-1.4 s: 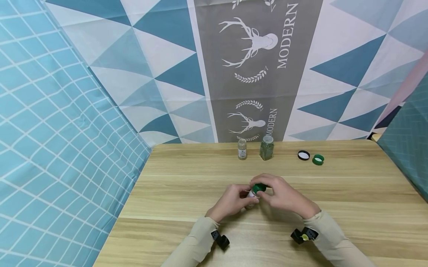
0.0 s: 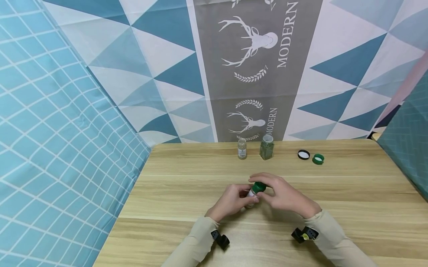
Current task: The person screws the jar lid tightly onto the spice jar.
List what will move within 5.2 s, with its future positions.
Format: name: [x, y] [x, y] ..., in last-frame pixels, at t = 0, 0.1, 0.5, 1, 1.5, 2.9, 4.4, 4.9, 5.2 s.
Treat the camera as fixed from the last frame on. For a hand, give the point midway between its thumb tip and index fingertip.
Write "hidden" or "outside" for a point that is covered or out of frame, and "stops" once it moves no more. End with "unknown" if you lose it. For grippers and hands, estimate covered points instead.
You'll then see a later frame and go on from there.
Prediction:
small glass spice jar with white label: [252, 194] [252, 194] [252, 195] [249, 195] [246, 194] [234, 180] [222, 164] [219, 160] [218, 158]
green screw lid: [259, 187] [259, 187] [258, 188] [253, 187] [246, 186] [234, 172] [221, 157] [219, 153] [217, 151]
left hand: [257, 197] [256, 197] [256, 197] [252, 196] [248, 196] [234, 177] [221, 162] [218, 158] [217, 156]
right hand: [251, 188] [251, 189] [251, 189] [246, 188] [248, 188] [230, 184] [218, 167] [215, 163] [214, 162]

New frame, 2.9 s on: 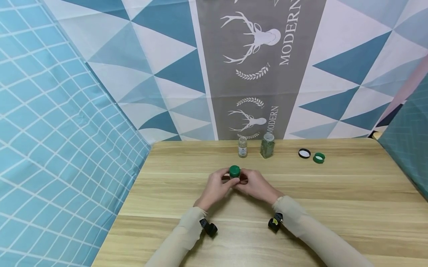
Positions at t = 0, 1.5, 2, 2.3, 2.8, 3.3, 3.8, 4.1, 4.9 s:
small glass spice jar with white label: [235, 179] [223, 162] [220, 159] [219, 157] [218, 154] stops
green screw lid: [235, 171] [222, 155] [220, 152] [218, 150] [218, 148] [216, 145] stops
left hand: [235, 176] [222, 160] [218, 156] [218, 155] [217, 152] [215, 149] [212, 147] [210, 148] [218, 146]
right hand: [230, 182] [218, 165] [216, 162] [215, 160] [214, 157] [214, 155] [216, 152] [217, 151] [231, 147]

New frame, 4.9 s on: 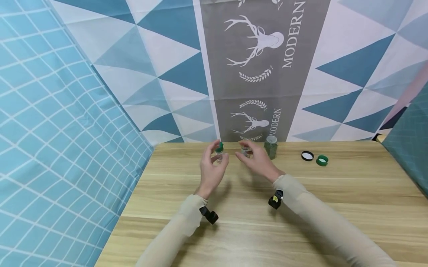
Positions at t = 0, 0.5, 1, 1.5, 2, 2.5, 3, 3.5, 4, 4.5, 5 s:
glass spice jar with pink and white label: [245, 151] [245, 151] [245, 151] [245, 151] [245, 148] [245, 151] [245, 154] [245, 159] [245, 164] [245, 168] [246, 172]
left hand: [220, 147] [236, 149] [236, 151] [237, 151] [241, 151] [241, 154] [241, 158] [240, 163] [240, 168] [240, 172] [241, 176]
right hand: [234, 148] [242, 139] [241, 139] [243, 142] [243, 145] [243, 149] [242, 153] [243, 159] [243, 164] [243, 168] [243, 172]

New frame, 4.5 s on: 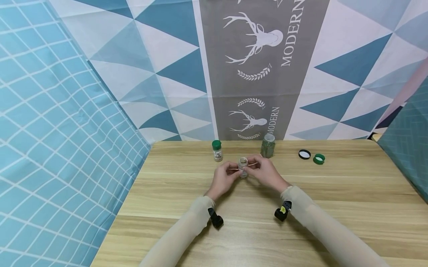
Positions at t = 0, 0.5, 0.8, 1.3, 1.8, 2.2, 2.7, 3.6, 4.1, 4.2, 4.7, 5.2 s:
glass spice jar with pink and white label: [243, 167] [244, 171] [245, 173] [246, 178] [247, 185] [248, 190] [249, 191] stops
left hand: [238, 171] [239, 175] [239, 177] [240, 183] [241, 189] [243, 191] [247, 188] [249, 197] stops
right hand: [241, 166] [241, 170] [242, 174] [244, 180] [244, 186] [246, 192] [247, 195] [267, 176] [305, 149] [311, 146] [321, 147] [315, 154]

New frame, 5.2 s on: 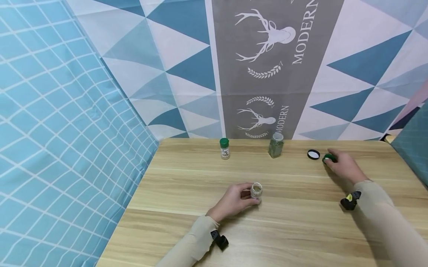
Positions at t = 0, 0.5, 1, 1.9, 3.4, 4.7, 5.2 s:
green screw lid: [329, 159] [329, 159] [330, 159] [320, 167] [300, 174] [288, 175] [281, 177]
right hand: [325, 154] [324, 158] [326, 159] [316, 167] [296, 174] [283, 177] [275, 180]

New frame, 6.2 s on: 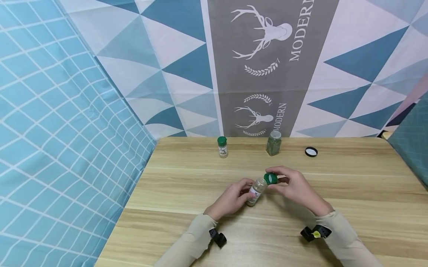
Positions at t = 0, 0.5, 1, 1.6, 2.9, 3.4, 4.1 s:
green screw lid: [271, 178] [268, 177] [265, 179] [263, 182] stops

